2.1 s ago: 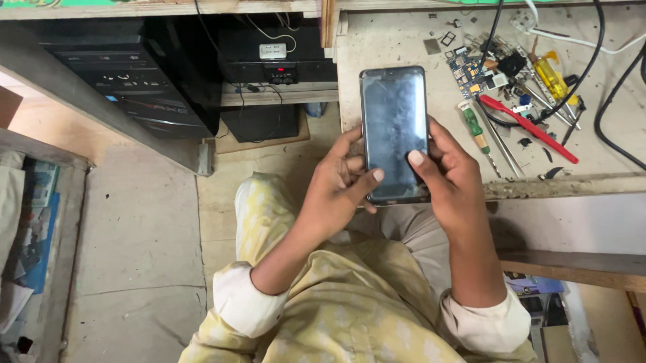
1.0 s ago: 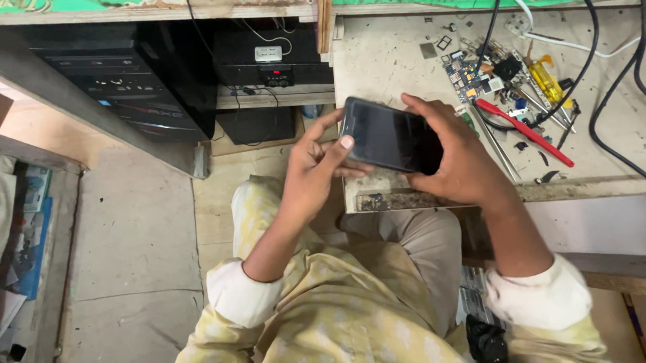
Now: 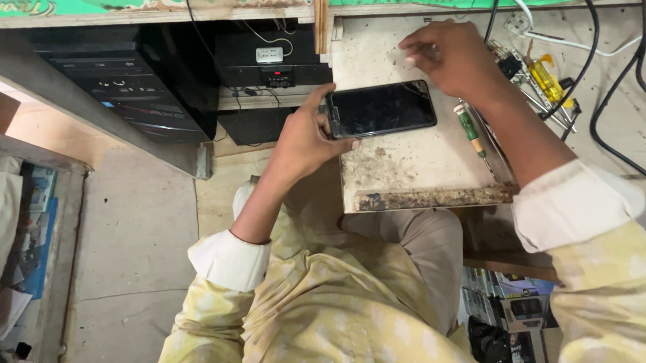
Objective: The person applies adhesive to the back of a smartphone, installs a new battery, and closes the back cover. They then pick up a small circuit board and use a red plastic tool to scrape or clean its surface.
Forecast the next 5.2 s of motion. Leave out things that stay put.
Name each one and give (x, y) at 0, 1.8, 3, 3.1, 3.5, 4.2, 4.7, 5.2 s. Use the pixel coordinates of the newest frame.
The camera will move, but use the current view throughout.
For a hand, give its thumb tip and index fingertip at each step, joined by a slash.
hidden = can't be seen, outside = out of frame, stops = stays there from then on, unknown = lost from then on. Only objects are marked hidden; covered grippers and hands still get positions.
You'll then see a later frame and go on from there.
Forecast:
black smartphone: (382, 109) (383, 83) (401, 77) (402, 78) (402, 79) (393, 73) (402, 92) (402, 92)
small blue circuit board: (461, 83) (461, 83) (463, 106) (426, 141) (400, 161) (397, 158) (397, 158) (400, 173)
left hand: (354, 146)/(331, 84) (367, 120)/(348, 61) (368, 109)/(345, 51) (369, 111)/(346, 53) (369, 102)/(363, 66) (361, 103)/(362, 78) (367, 116)/(372, 92) (387, 197)/(387, 151)
right hand: (404, 59)/(401, 43) outside (481, 119)/(486, 114) (449, 145)/(451, 138) (422, 158)/(426, 146) (409, 104)/(405, 74) (416, 105)/(415, 77) (406, 198)/(407, 160)

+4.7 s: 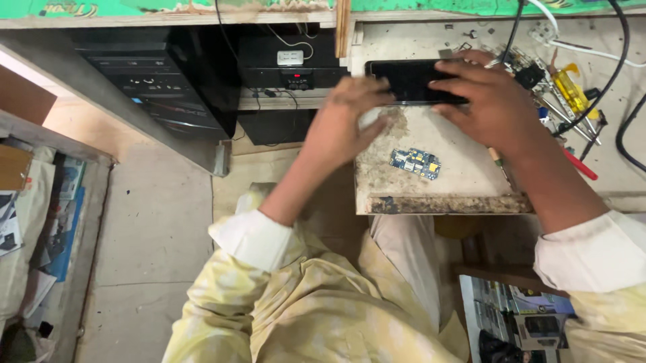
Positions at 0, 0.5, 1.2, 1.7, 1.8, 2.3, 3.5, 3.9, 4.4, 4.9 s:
small blue circuit board: (416, 163) (417, 177) (414, 184) (420, 216) (422, 218) (419, 226) (418, 224) (436, 201) (446, 191) (444, 191)
left hand: (386, 121)/(392, 97) (404, 200)/(405, 156) (400, 199)/(399, 175) (407, 234)/(404, 206) (407, 236)/(404, 208) (404, 246)/(404, 209) (405, 241)/(399, 212) (419, 212)/(421, 185) (421, 201)/(426, 179) (419, 197)/(424, 180)
right hand: (435, 111)/(436, 84) (423, 202)/(425, 165) (421, 201)/(420, 168) (426, 233)/(427, 193) (427, 235)/(428, 193) (427, 243)/(423, 194) (424, 243)/(430, 191) (455, 208)/(476, 176) (486, 197)/(496, 182) (461, 280)/(469, 274)

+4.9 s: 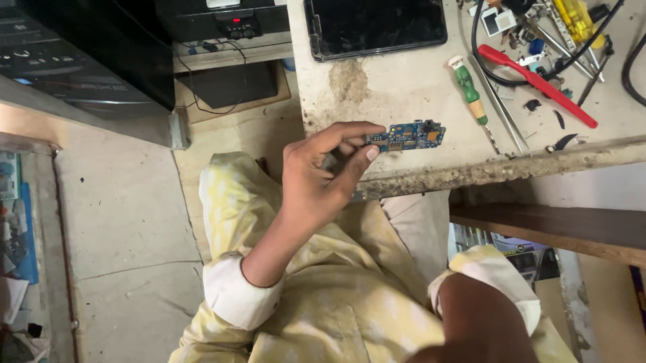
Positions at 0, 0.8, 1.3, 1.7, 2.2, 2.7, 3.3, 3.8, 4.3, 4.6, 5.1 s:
small blue circuit board: (406, 136) (406, 128) (403, 142) (377, 163) (358, 186) (309, 192) (299, 186) (320, 218) (314, 240) (312, 231) (310, 229)
red plastic toothbrush: (538, 83) (538, 83) (538, 83) (533, 60) (504, 183) (401, 215) (481, 176) (350, 280) (346, 274) (325, 297) (303, 286)
left hand: (376, 149)/(379, 128) (373, 145)/(381, 113) (372, 161)/(378, 131) (351, 180)/(353, 156) (330, 202)/(331, 178) (282, 209)/(280, 188) (281, 205)/(278, 183) (301, 231)/(301, 214) (259, 221)/(319, 199) (269, 189)/(341, 195) (263, 187)/(336, 185)
right hand: (428, 237)/(437, 228) (451, 192)/(453, 182) (496, 98)/(509, 83) (518, 71)/(525, 51) (504, 171)/(508, 150) (383, 199)/(386, 184) (475, 174)/(485, 173) (368, 212)/(357, 181) (342, 226)/(342, 201) (334, 224)/(343, 196) (382, 219)/(373, 196)

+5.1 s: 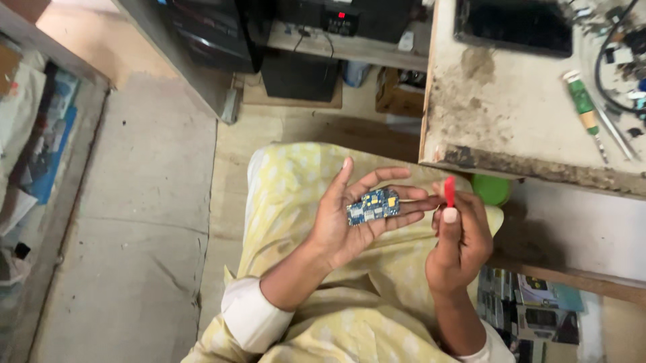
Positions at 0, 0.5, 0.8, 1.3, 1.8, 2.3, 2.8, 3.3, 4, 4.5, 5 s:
small blue circuit board: (373, 206) (363, 194) (363, 199) (367, 201) (366, 202) (363, 199) stops
red plastic toothbrush: (450, 202) (377, 209) (386, 201) (381, 205) (370, 220) (375, 216) (386, 203) (379, 205) (371, 210) (381, 203) (382, 203)
left hand: (344, 156)/(409, 173) (328, 156)/(393, 165) (328, 157)/(387, 175) (326, 158)/(398, 168) (322, 160)/(400, 161) (315, 160)/(395, 159) (318, 158)/(391, 158) (316, 158)/(391, 161) (319, 157)/(395, 165) (314, 156)/(393, 160) (311, 158)/(389, 158)
right hand: (450, 210)/(441, 191) (386, 219)/(385, 229) (385, 220)/(382, 230) (385, 216)/(387, 237) (387, 220)/(389, 238) (390, 221)/(396, 240) (390, 215)/(391, 233) stops

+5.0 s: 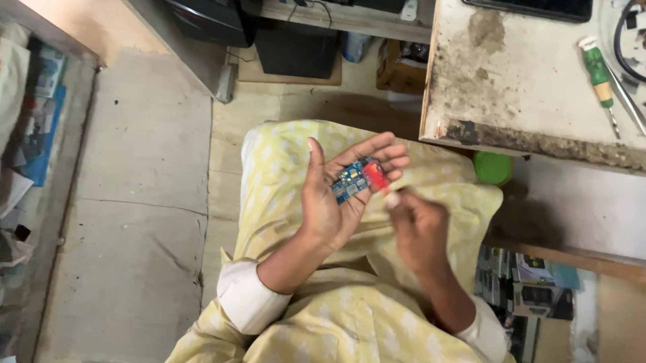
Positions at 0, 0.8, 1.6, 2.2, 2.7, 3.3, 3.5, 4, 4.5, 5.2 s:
red plastic toothbrush: (382, 185) (372, 188) (357, 206) (384, 173) (382, 176) (357, 203) (369, 193) (380, 188) (388, 176) (368, 195)
left hand: (306, 139)/(389, 137) (318, 138)/(392, 137) (320, 141)/(394, 144) (316, 140)/(392, 143) (319, 139)/(395, 144) (317, 140)/(392, 142) (319, 141)/(393, 144) (319, 141)/(396, 147) (319, 142)/(393, 147) (325, 141)/(397, 150)

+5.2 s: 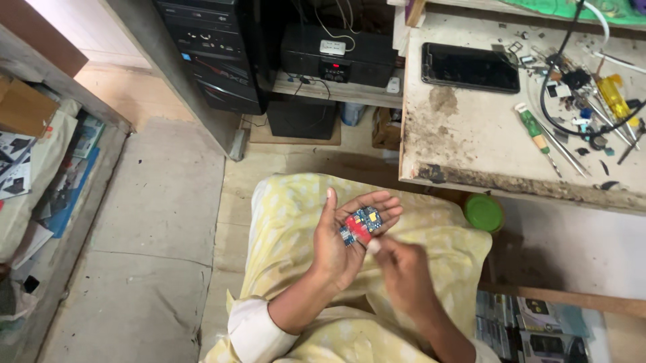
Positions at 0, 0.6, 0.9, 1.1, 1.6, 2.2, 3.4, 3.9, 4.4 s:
small blue circuit board: (360, 226) (358, 226) (359, 229) (356, 236) (332, 280) (340, 279) outside outside outside
red plastic toothbrush: (363, 236) (379, 224) (365, 241) (372, 238) (387, 298) (414, 314) (399, 362) outside outside
left hand: (326, 188)/(385, 196) (326, 191)/(383, 198) (326, 193)/(384, 203) (322, 199)/(379, 207) (318, 240)/(360, 256) (329, 245)/(367, 266) (340, 323)/(405, 342) outside outside
right hand: (376, 240)/(379, 252) (383, 245)/(382, 259) (376, 248)/(383, 267) (376, 256)/(382, 266) (392, 302)/(394, 319) (412, 313)/(415, 309) outside outside outside

